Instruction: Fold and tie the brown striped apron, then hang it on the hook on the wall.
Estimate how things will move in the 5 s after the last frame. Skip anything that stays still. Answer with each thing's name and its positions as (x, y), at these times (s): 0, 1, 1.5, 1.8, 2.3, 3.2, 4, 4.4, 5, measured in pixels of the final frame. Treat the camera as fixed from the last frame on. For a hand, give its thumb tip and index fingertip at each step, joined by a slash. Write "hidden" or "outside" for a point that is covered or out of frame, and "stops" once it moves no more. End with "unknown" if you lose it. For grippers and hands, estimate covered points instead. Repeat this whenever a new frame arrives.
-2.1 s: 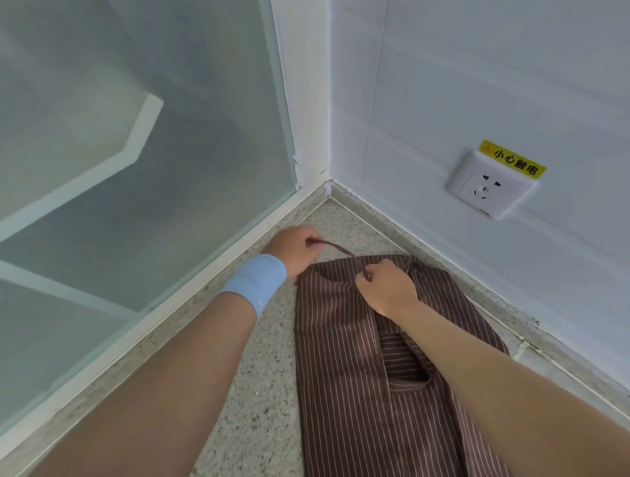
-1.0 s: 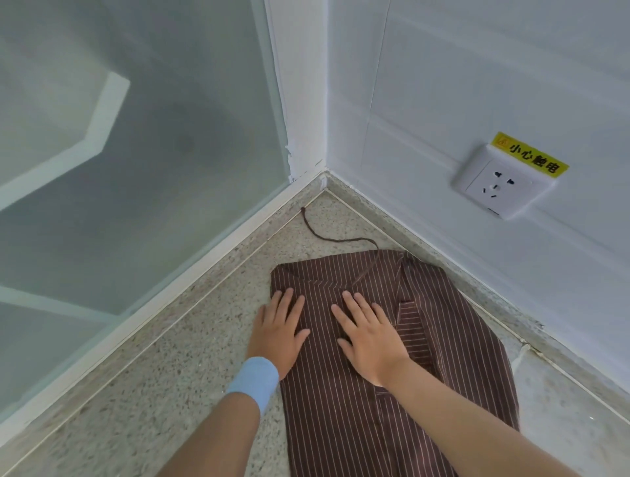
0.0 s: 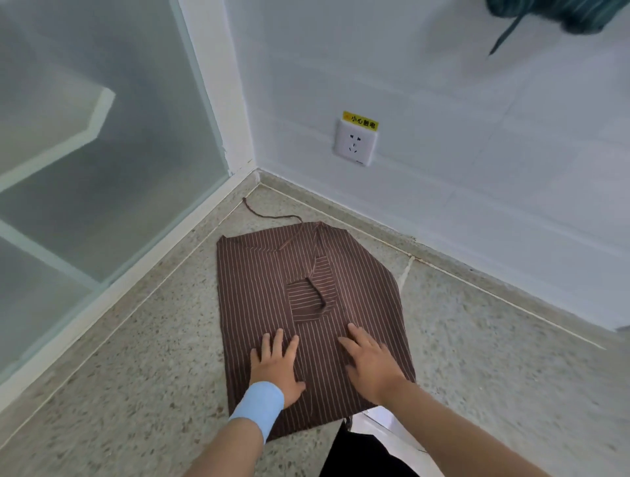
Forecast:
brown striped apron: (310, 323) (278, 337) (272, 335) (274, 329) (268, 328) (265, 332) (269, 311) (265, 311) (264, 325)
left hand: (304, 378)/(296, 334) (282, 336)/(288, 332) (291, 331)/(298, 322) (283, 303)/(285, 284) (245, 286)/(248, 278) (194, 284)/(190, 263) (249, 244)/(246, 233) (224, 241)/(219, 242) (237, 351)/(257, 340)
right hand: (351, 362)/(342, 334) (309, 343)/(301, 349) (320, 315)/(327, 289) (306, 271)/(320, 243) (287, 281)/(297, 282) (287, 264)/(276, 258) (293, 246)/(285, 223) (283, 251)/(282, 225) (286, 346)/(281, 318)

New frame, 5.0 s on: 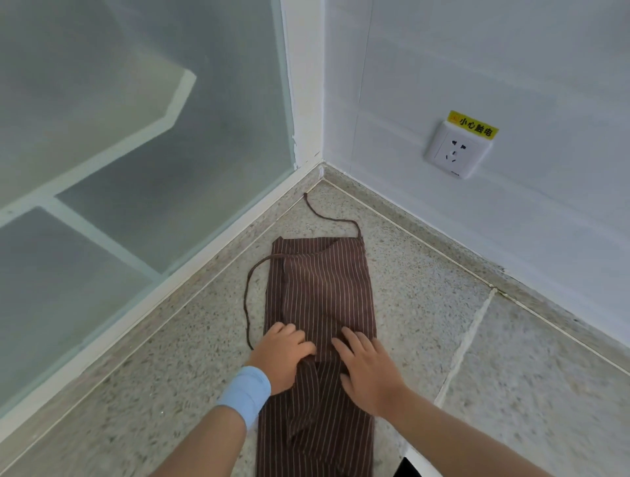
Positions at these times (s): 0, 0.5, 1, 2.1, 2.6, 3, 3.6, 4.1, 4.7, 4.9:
brown striped apron: (319, 344) (321, 369) (324, 377) (348, 406) (348, 391) (346, 344) (342, 335) (342, 332) (347, 348) (343, 351)
left hand: (288, 368)/(310, 360) (298, 409)/(306, 394) outside/(283, 469) outside/(344, 475) (313, 375)/(309, 354) (313, 308)/(313, 287) (340, 342)/(327, 312) (339, 387)/(345, 365) (321, 405)/(324, 380) (312, 383)/(312, 371)
right hand: (341, 373)/(337, 338) (342, 466)/(345, 430) (396, 468)/(372, 427) (422, 473)/(406, 469) (413, 357)/(399, 357) (388, 287)/(379, 283) (354, 343)/(356, 317) (370, 368)/(362, 354) (391, 376)/(392, 375) (386, 357)/(391, 357)

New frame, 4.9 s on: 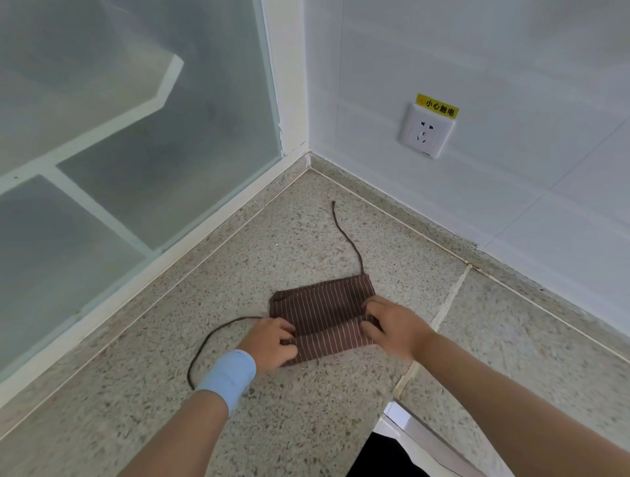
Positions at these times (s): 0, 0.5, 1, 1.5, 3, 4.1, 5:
brown striped apron: (324, 319) (322, 302) (325, 310) (326, 310) (325, 302) (331, 294) (339, 286)
left hand: (295, 347)/(296, 339) (286, 299)/(281, 284) (321, 314)/(318, 290) (303, 319)/(308, 292) (316, 335)/(313, 319) (305, 313)/(318, 293) (316, 293)/(331, 281)
right hand: (363, 322)/(369, 323) (347, 272)/(361, 272) (341, 299)/(336, 278) (348, 303)/(347, 273) (349, 320)/(342, 307) (359, 287)/(349, 269) (358, 284)/(366, 282)

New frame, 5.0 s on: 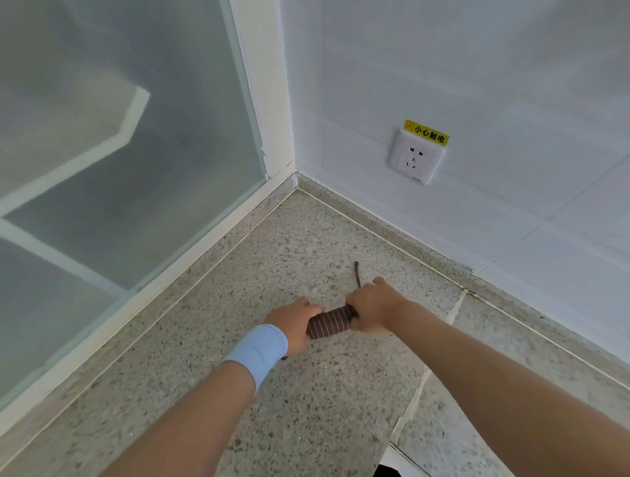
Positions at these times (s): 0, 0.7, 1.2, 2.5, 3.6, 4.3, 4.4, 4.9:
brown striped apron: (329, 323) (318, 294) (300, 167) (235, 42) (199, 8) (269, 217) (244, 209) (158, 158)
left hand: (305, 331)/(321, 316) (336, 289)/(343, 244) (342, 63)/(371, 130) (278, 160)/(263, 85) outside (220, 140)/(250, 189) (200, 141)/(227, 182) (86, 119)/(143, 168)
right hand: (349, 319)/(357, 317) (347, 263)/(349, 232) (340, 108)/(288, 119) unknown

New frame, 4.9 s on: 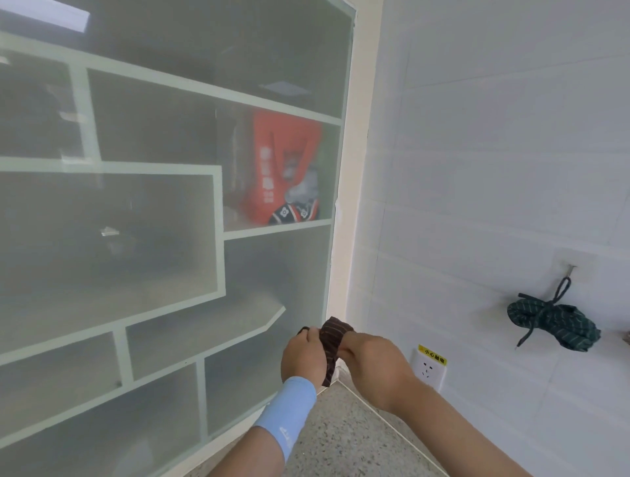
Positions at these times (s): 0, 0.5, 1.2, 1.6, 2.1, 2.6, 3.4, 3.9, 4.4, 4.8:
brown striped apron: (332, 346) (373, 373) outside outside outside outside outside outside outside outside
left hand: (308, 329)/(321, 348) (358, 367)/(365, 378) outside outside outside outside outside outside outside outside
right hand: (344, 347)/(344, 358) (393, 379)/(373, 381) outside outside outside outside outside outside outside outside

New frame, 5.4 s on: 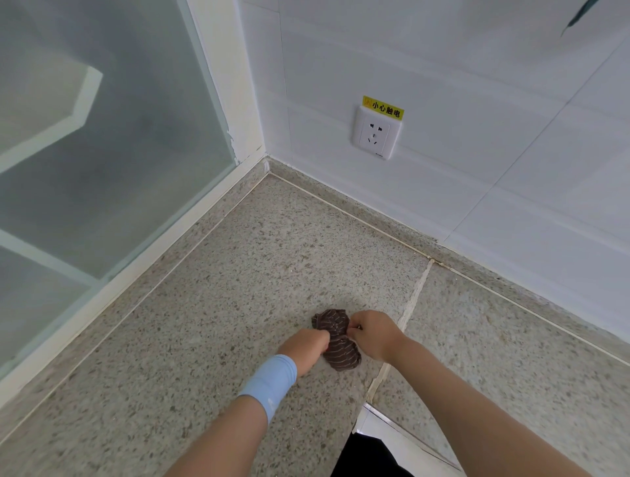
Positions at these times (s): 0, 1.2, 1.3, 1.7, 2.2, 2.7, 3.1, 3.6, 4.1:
brown striped apron: (337, 339) (325, 332) (323, 334) (325, 345) (328, 338) (335, 339) (336, 346) (336, 341) (327, 337)
left hand: (320, 337)/(320, 343) (304, 332)/(308, 342) (316, 324)/(322, 331) (333, 316)/(336, 325) (330, 324)/(332, 329) (330, 313)/(326, 327) (344, 335)/(342, 340) (331, 327)/(337, 333) (323, 339)/(318, 343)
right hand: (350, 329)/(352, 338) (339, 325)/(342, 315) (340, 327)/(336, 323) (334, 325)/(336, 323) (328, 322)/(333, 326) (351, 333)/(359, 347) (339, 309)/(338, 311) (343, 335)/(340, 335) (329, 344)/(327, 338)

